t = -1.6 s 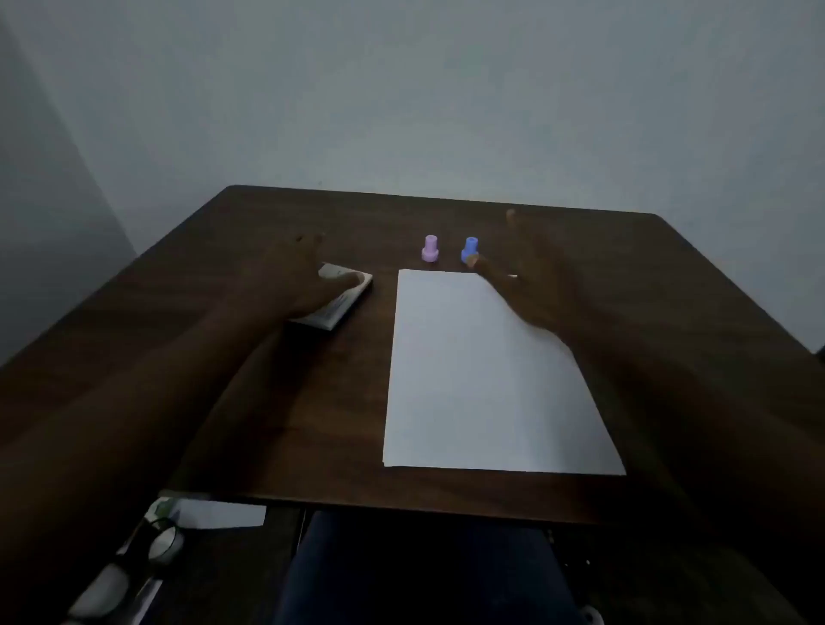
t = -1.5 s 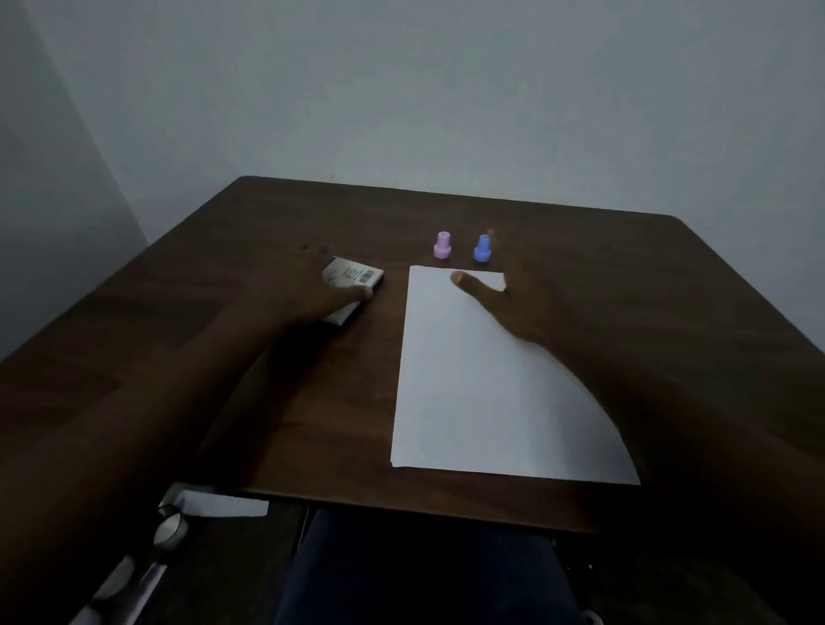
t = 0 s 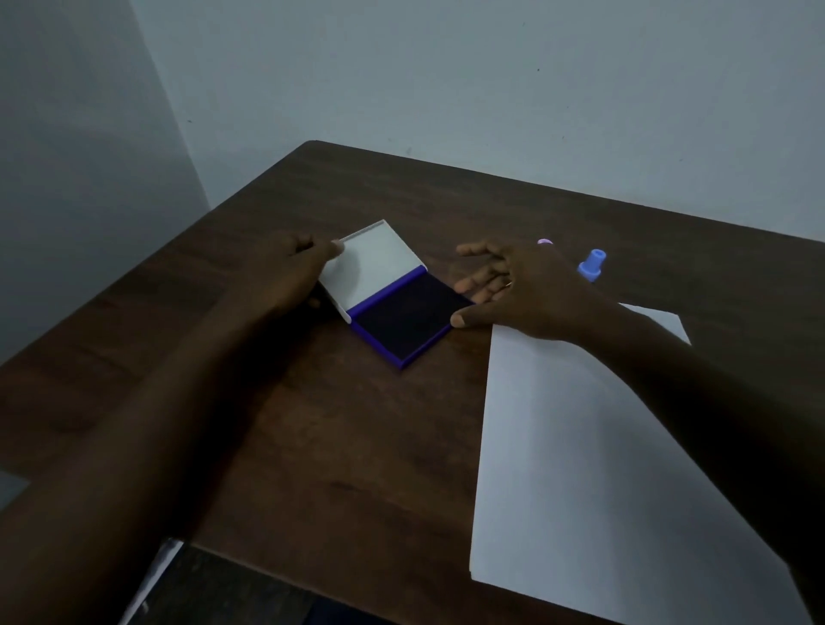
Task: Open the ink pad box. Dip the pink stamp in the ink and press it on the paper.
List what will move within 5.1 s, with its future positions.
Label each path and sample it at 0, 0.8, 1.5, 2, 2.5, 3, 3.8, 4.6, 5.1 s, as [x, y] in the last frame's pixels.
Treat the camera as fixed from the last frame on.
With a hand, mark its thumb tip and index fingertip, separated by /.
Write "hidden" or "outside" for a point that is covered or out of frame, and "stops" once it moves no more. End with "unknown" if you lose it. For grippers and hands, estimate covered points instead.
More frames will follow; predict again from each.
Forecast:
pink stamp: [545, 242] [545, 242] [541, 250] [464, 193] [428, 234] [455, 209] [416, 302] [423, 298] [467, 253]
pink stamp cap: [537, 269] [537, 269] [537, 265] [451, 205] [414, 243] [387, 228] [376, 238] [375, 235] [384, 243]
left hand: [340, 243]/[329, 255] [333, 277]/[329, 285] [359, 270]/[351, 258] [409, 238]/[413, 217] [414, 255]/[413, 227] [376, 233]/[385, 208] [369, 233]/[376, 224] [367, 229]/[374, 221] [378, 237]/[385, 228]
right hand: [452, 313]/[457, 253] [544, 209]/[537, 199] [531, 260]/[561, 258] [453, 191]/[454, 196] [423, 230]/[423, 235] [474, 217]/[447, 207] [409, 305]/[407, 283] [416, 299]/[413, 279] [462, 255]/[469, 231]

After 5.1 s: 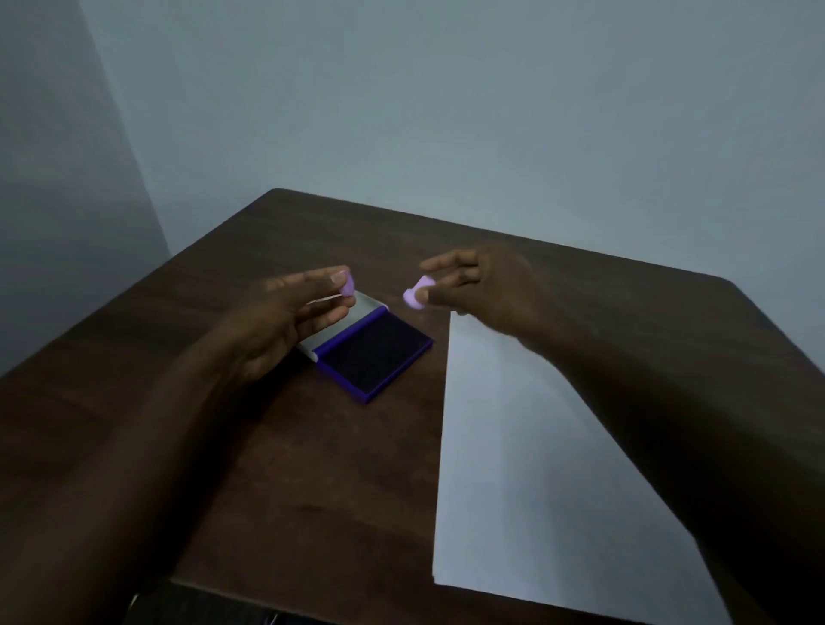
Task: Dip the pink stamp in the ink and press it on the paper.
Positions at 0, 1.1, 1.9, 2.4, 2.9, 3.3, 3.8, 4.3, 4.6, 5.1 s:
pink stamp: [420, 291] [474, 310] [474, 310] [475, 310] [474, 309] [514, 252] [427, 249] [384, 268] [384, 273] [443, 239]
pink stamp cap: [347, 283] [359, 283] [360, 280] [361, 282] [359, 284] [359, 282] [364, 276] [366, 276] [366, 280] [429, 247]
left hand: [341, 279]/[348, 270] [352, 280]/[360, 271] [354, 277]/[362, 268] [357, 280]/[364, 268] [353, 278]/[359, 269] [352, 279]/[361, 266] [357, 280]/[365, 260] [359, 290]/[368, 261] [361, 296]/[369, 267] [367, 289]/[376, 266]
right hand: [415, 293]/[421, 273] [466, 310]/[470, 297] [468, 312]/[471, 298] [467, 312]/[470, 300] [466, 310]/[469, 299] [513, 246]/[510, 252] [437, 253]/[431, 237] [387, 275]/[387, 255] [387, 283]/[384, 259] [439, 240]/[445, 225]

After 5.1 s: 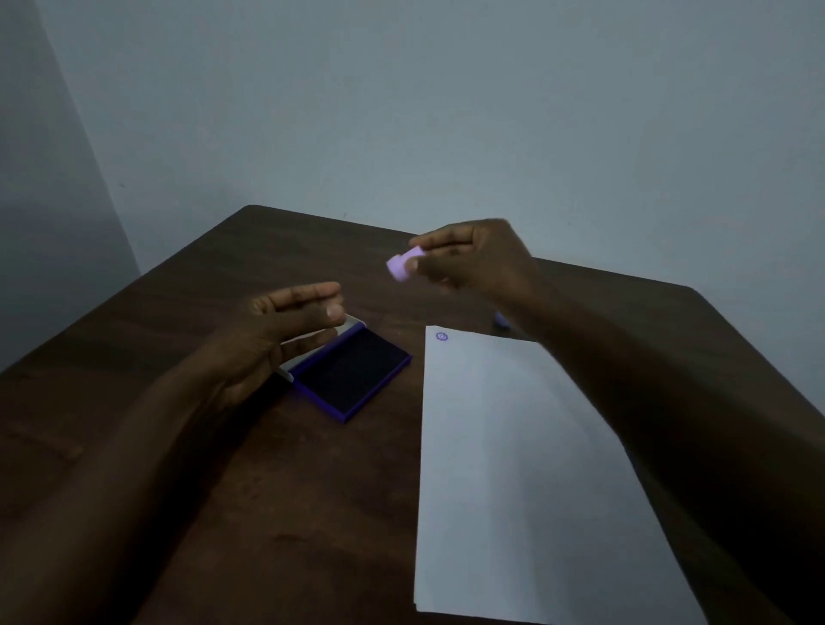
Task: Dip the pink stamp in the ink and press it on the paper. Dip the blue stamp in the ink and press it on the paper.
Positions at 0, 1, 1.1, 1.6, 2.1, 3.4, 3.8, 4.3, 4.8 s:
pink stamp: [407, 263] [461, 306] stops
blue stamp: [501, 317] [501, 317] [501, 317] [501, 317] [508, 311] [358, 286] [355, 291] [388, 279] [331, 349]
pink stamp cap: [396, 269] [458, 317] stops
blue stamp cap: [501, 323] [501, 323] [501, 323] [501, 323] [501, 323] [355, 291] [354, 296] [331, 287] [309, 282]
left hand: [333, 313]/[343, 289] [321, 306]/[329, 290] [323, 306]/[329, 290] [323, 310]/[332, 293] [322, 307]/[330, 290] [350, 295]/[360, 278] [350, 306]/[360, 285] [328, 292]/[335, 270] [311, 284]/[315, 264]
right hand: [404, 264]/[410, 248] [454, 311]/[459, 302] [455, 313]/[460, 304] [488, 271]/[487, 259] [497, 319]/[506, 311] [381, 273]/[377, 273] [375, 284]/[372, 280] [414, 269]/[403, 280] [348, 342]/[350, 328]

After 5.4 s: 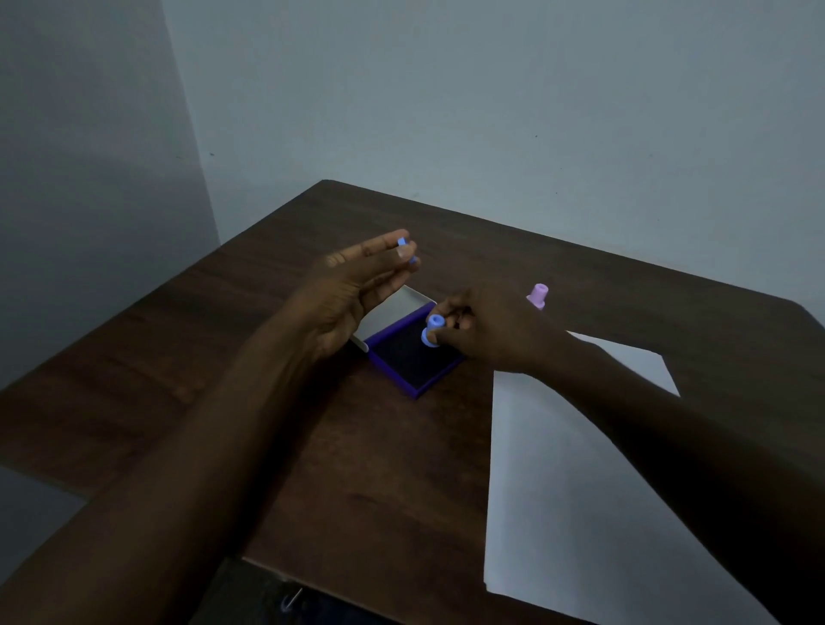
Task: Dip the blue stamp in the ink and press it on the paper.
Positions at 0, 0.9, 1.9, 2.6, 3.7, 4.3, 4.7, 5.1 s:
blue stamp: [433, 330] [435, 323] [544, 317] [541, 321] [540, 321] [538, 321] [577, 254] [470, 264]
blue stamp cap: [409, 251] [412, 253] [424, 258] [422, 257] [421, 258] [421, 258] [422, 259] [445, 269]
right hand: [428, 334]/[428, 322] [428, 326]/[431, 319] [545, 319]/[542, 302] [547, 316]/[540, 319] [540, 325]/[537, 320] [534, 325]/[529, 315] [582, 256]/[571, 252] [474, 275]/[473, 251]

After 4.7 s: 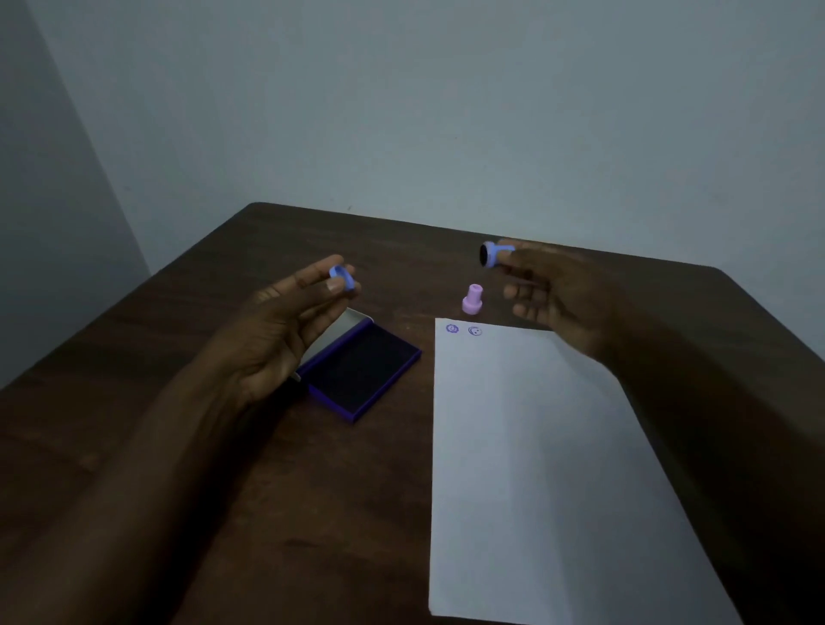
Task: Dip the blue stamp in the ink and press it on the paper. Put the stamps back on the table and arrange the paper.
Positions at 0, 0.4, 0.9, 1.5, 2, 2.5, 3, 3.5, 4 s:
blue stamp: [495, 254] [380, 280] [377, 286] [426, 249] [510, 283] [506, 298] stops
blue stamp cap: [343, 277] [352, 289] [358, 291] [411, 256] [504, 294] [503, 310] stops
left hand: [340, 286]/[345, 257] [353, 307]/[364, 277] [358, 314]/[366, 276] [349, 296]/[354, 265] [342, 291]/[340, 272] [344, 295]/[340, 274] [341, 297]/[342, 274] [363, 307]/[365, 290] [422, 352]/[395, 310]
right hand: [501, 255]/[493, 251] [389, 290]/[388, 264] [385, 298]/[384, 269] [432, 253]/[427, 237] [509, 287]/[507, 281] [510, 304]/[506, 292] [508, 311]/[502, 309] [496, 302]/[514, 279] [497, 351]/[513, 314]

